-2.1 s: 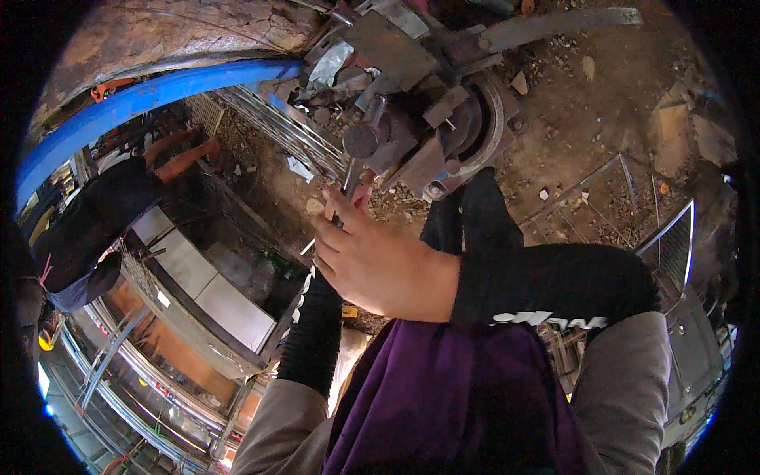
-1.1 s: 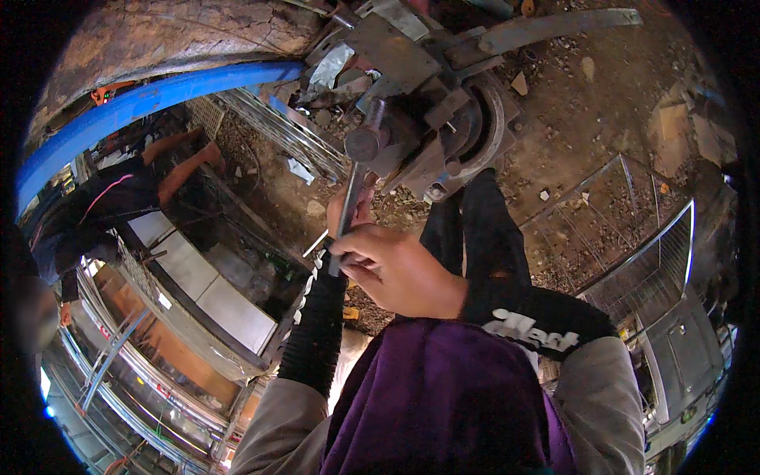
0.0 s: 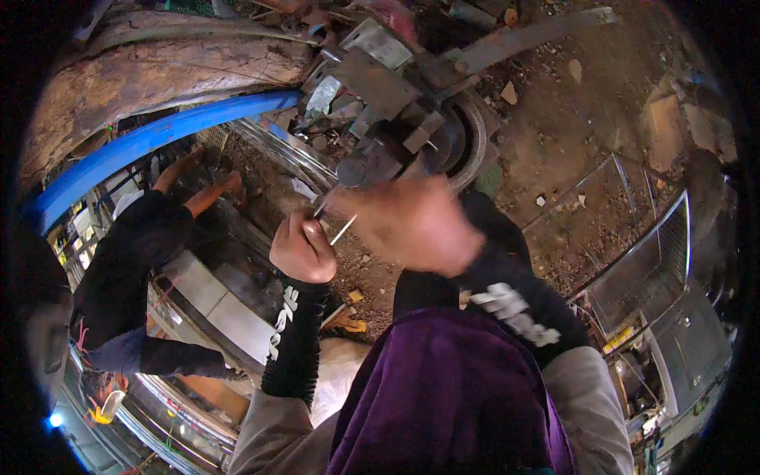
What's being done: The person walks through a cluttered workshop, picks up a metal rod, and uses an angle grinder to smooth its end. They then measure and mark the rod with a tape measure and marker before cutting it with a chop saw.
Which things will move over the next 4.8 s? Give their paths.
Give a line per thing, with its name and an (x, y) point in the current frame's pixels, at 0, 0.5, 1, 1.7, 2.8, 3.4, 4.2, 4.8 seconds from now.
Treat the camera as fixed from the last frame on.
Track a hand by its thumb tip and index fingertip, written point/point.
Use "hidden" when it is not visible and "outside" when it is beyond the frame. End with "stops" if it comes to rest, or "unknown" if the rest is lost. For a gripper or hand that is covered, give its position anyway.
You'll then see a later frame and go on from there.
round steel clamp screw handle: (324, 207) (328, 192) (343, 200) (343, 200) (343, 200) (343, 200) (353, 154) (365, 160)
long flat steel bender lever: (525, 39) (520, 47) (499, 47) (510, 44) (510, 46) (508, 42) (505, 51) (519, 60)
left hand: (309, 219)/(309, 216) (271, 221)/(292, 229) (264, 116)/(278, 140) (319, 39)/(328, 43) (330, 37)/(334, 43) (327, 40)/(324, 48) (387, 136)/(336, 133) (380, 128)/(330, 134)
right hand: (369, 215)/(345, 190) (551, 30)/(553, 15) (545, 36)/(546, 11) (551, 37)/(566, 12) (555, 41)/(561, 18) (555, 40)/(555, 8) (573, 48)/(560, 22) (584, 67)/(581, 47)

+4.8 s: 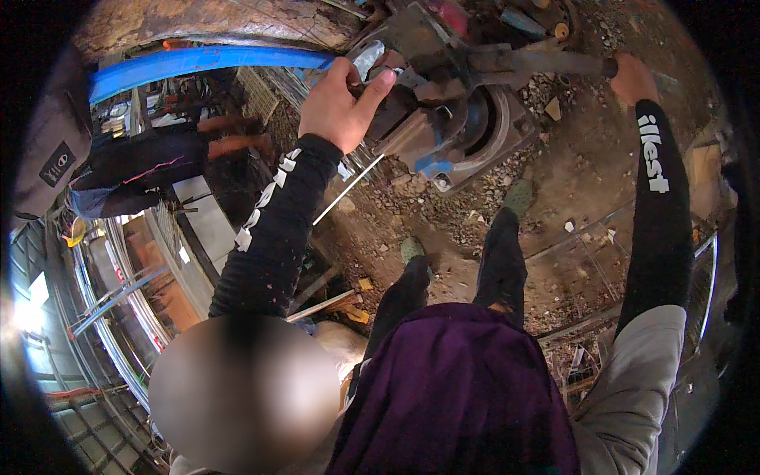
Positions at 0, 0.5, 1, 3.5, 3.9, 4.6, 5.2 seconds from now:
round steel clamp screw handle: (360, 83) (360, 87) (362, 87) (384, 78) (426, 133) stops
long flat steel bender lever: (556, 62) (561, 74) (567, 89) hidden (465, 44) (506, 37) hidden
left hand: (393, 79)/(352, 86) (398, 72)/(354, 80) (398, 66)/(356, 73) (356, 96)/(326, 106) (333, 102)/(356, 113) (337, 202)/(342, 201) (403, 306)/(374, 288)
right hand: (618, 75)/(616, 56) (632, 106)/(632, 85) (634, 132)/(638, 120) unknown

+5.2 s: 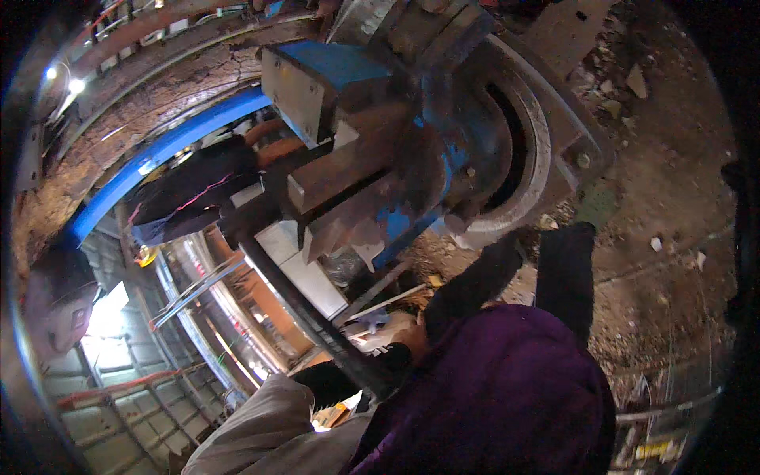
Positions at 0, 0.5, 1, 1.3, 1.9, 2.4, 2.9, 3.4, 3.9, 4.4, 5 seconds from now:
thin steel rod: (340, 264) (340, 264) (340, 264) (340, 264) (340, 264) (340, 264) (340, 264) (340, 264) (514, 191) (497, 216) (323, 343)
left hand: (440, 341)/(417, 314) (462, 349)/(426, 313) (464, 352)/(429, 319) (471, 354)/(436, 321) (472, 352)/(439, 322) (459, 345)/(434, 331) (450, 329)/(425, 312) (440, 356)/(431, 342) (443, 363)/(433, 350) (442, 346)/(432, 332) (302, 369)/(306, 348)
right hand: (467, 308)/(478, 314) (476, 318)/(483, 321) (479, 324)/(485, 325) (491, 318)/(501, 321) (492, 318)/(502, 318) (497, 320)/(508, 320) (496, 286)/(501, 285) (516, 205)/(517, 195) (514, 174)/(524, 176) (510, 202)/(512, 205) (357, 353)/(361, 362)

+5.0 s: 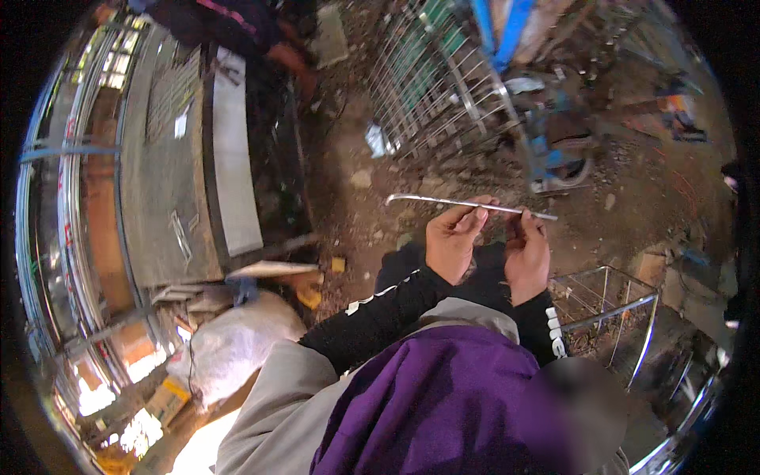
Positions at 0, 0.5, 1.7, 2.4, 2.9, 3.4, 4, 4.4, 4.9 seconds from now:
thin steel rod: (471, 205) (638, 182) (540, 145) (510, 153) (509, 156) (509, 157) (482, 160) (499, 159) (496, 169)
left hand: (481, 215)/(483, 195) (603, 183)/(602, 187) (529, 151)/(516, 152) (492, 162)/(497, 160) (492, 161)/(498, 161) (494, 161)/(499, 159) (473, 153)/(470, 150) (477, 156)/(480, 154) (467, 172)/(470, 172)
right hand: (526, 213)/(528, 221) (580, 256)/(584, 268) (591, 220)/(589, 219) (598, 206)/(594, 202) (597, 206)/(591, 203) (587, 205)/(582, 203) (619, 197)/(611, 190) (601, 200)/(606, 193) (620, 181)/(618, 178)

